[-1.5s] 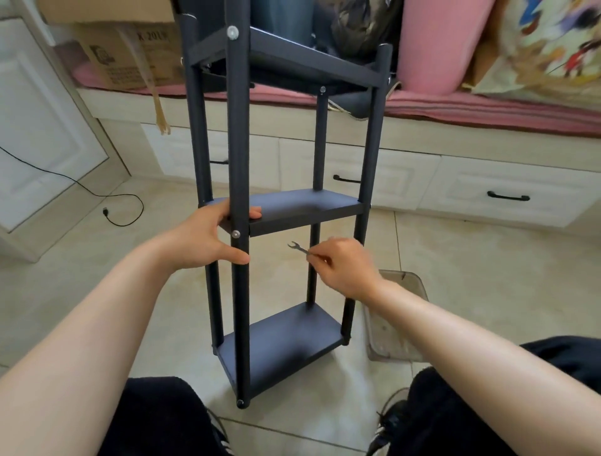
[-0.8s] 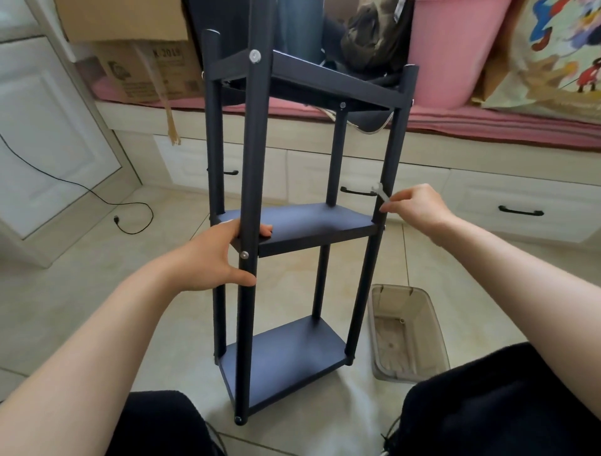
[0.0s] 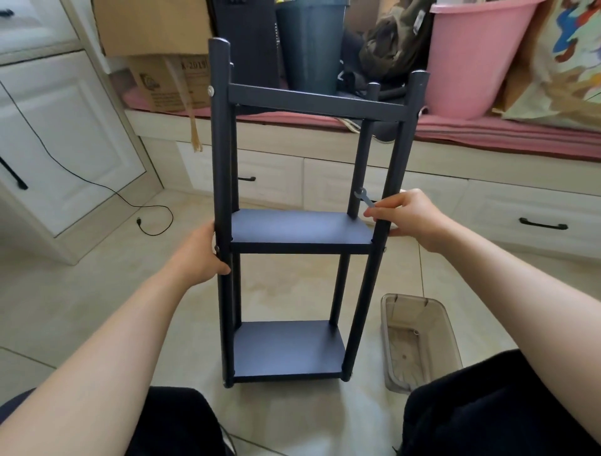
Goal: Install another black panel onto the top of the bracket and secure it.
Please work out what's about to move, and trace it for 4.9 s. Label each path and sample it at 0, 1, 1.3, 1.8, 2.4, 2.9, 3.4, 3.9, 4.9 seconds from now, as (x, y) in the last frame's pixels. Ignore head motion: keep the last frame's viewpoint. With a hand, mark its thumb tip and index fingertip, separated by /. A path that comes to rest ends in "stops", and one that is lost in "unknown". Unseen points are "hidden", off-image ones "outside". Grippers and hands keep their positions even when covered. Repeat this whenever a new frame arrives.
black three-tier shelf: (300, 230) (261, 231) (268, 231) (268, 230) (275, 225) (300, 225) (306, 229) (311, 229) (313, 231)
small silver wrench: (367, 200) (301, 207) (284, 196) (267, 190) (307, 269) (306, 268) (303, 264) (310, 261) hidden
left hand: (227, 271)/(227, 224) (329, 275)/(308, 220) (330, 291)/(319, 247) (318, 285)/(314, 241) (280, 264)/(277, 223) (294, 264)/(293, 219) (297, 267)/(297, 226) (301, 265)/(302, 226) (299, 270)/(307, 229)
right hand: (365, 212)/(366, 214) (307, 214)/(303, 213) (290, 204)/(288, 201) (271, 203)/(268, 200) (316, 277)/(311, 288) (312, 278)/(303, 284) (306, 270)/(296, 279) (317, 266)/(306, 274) (297, 261)/(288, 254)

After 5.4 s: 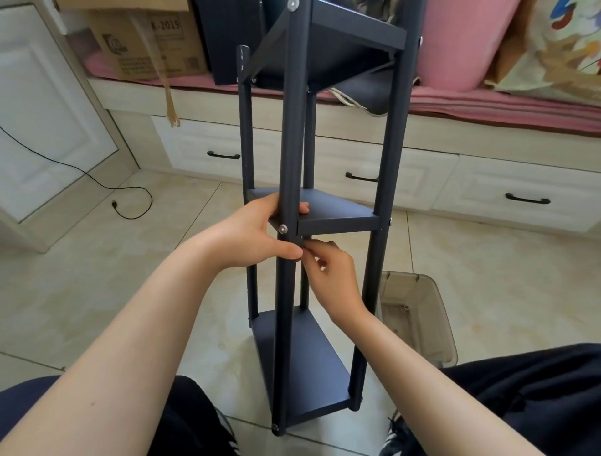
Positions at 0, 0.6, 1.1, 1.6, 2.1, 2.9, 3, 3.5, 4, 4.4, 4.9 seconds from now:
small silver wrench: hidden (304, 240) (302, 240) (299, 241) (297, 241) (304, 241) (303, 240) (326, 249) (349, 257) (368, 264) (421, 319)
left hand: (300, 251)/(307, 207) (297, 249)/(302, 205) (293, 248)/(299, 205) (293, 246)/(298, 202) (294, 249)/(299, 203) (297, 249)/(301, 204) (297, 250)/(300, 204) (293, 253)/(300, 206) (298, 253)/(307, 208) (310, 249)/(315, 205) (314, 247)/(313, 204)
right hand: (302, 248)/(290, 242) (306, 243)/(296, 246) (293, 239)/(285, 233) (277, 242)/(267, 228) (301, 249)/(288, 252) (305, 246)/(297, 244) (303, 246)/(295, 244) (295, 246)/(290, 248) (300, 245)/(291, 244) (362, 275)/(350, 270) (422, 335)/(419, 332)

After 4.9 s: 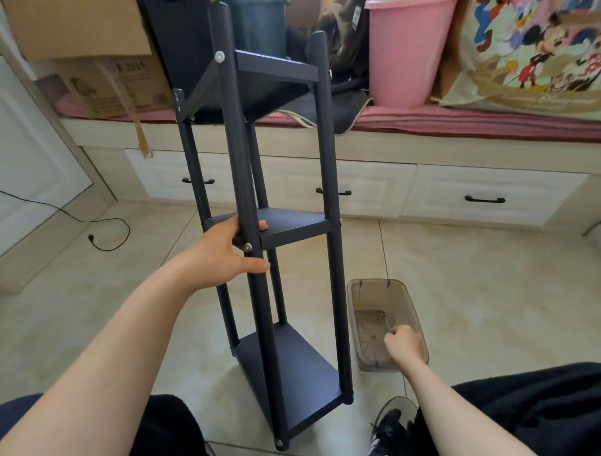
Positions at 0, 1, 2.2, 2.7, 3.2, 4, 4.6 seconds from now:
black three-tier shelf: (272, 226) (269, 231) (248, 227) (247, 237) (255, 229) (255, 223) (260, 222)
small silver wrench: (388, 322) (362, 335) stops
left hand: (269, 264)/(267, 224) (277, 267)/(275, 228) (264, 254)/(248, 232) (299, 279)/(279, 260) (323, 264)/(305, 242) (176, 218)/(157, 217) (173, 185)/(167, 178)
right hand: (393, 338)/(391, 336) (351, 203)/(343, 213) (309, 214)/(311, 198) (321, 223)/(320, 213) (318, 213)/(308, 196) (310, 195)/(309, 178) (324, 197)/(330, 194)

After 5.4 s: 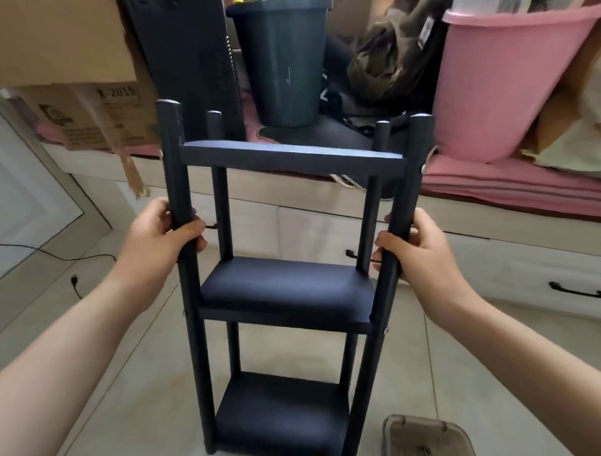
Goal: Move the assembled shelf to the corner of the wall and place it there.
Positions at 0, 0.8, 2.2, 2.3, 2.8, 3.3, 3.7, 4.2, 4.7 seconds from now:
black three-tier shelf: (287, 293) (269, 181) hidden hidden hidden hidden hidden hidden outside
left hand: (201, 221)/(194, 214) (36, 62)/(93, 152) unknown
right hand: (380, 235)/(384, 225) (408, 132)/(416, 156) unknown

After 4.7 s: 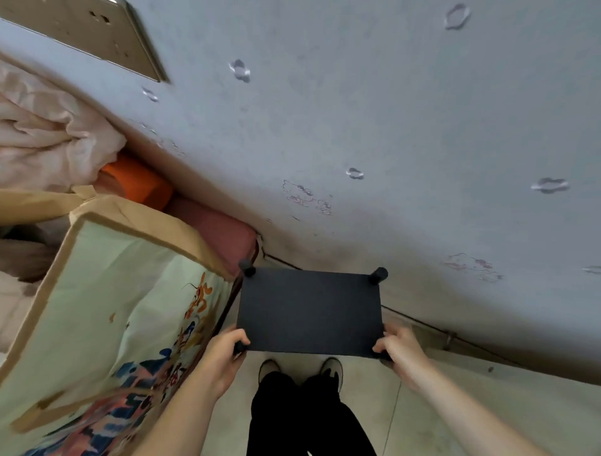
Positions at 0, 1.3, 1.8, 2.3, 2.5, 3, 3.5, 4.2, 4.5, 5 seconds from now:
black three-tier shelf: (310, 312) (297, 310) (299, 304) (306, 286) (304, 279) (302, 281) (295, 292) (291, 283) (295, 277) (299, 274)
left hand: (247, 347)/(251, 334) (262, 285)/(244, 266) (261, 262)/(251, 253) (270, 242)/(260, 234) (269, 235)/(261, 229) (265, 246)/(253, 242) (261, 262)/(252, 259) (259, 250)/(249, 249) (263, 244)/(251, 244) (269, 241)/(257, 233)
right hand: (377, 353)/(368, 332) (340, 309)/(369, 299) (347, 291)/(364, 286) (351, 283)/(368, 275) (350, 278)/(365, 269) (347, 275)/(357, 281) (350, 268)/(354, 274) (344, 269)/(347, 269) (347, 254)/(350, 266) (347, 261)/(351, 269)

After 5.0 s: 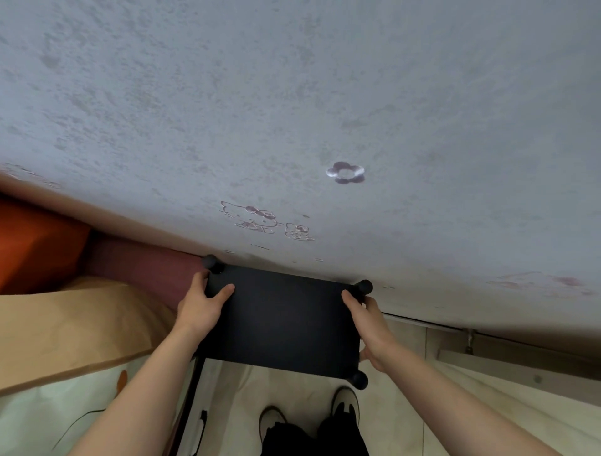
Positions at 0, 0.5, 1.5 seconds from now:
black three-tier shelf: (282, 322) (281, 324) (277, 340)
left hand: (231, 283)/(214, 273) (227, 287)/(208, 278) (220, 395)/(214, 364)
right hand: (344, 291)/(351, 297) (344, 329)/(351, 322) (356, 400)/(362, 374)

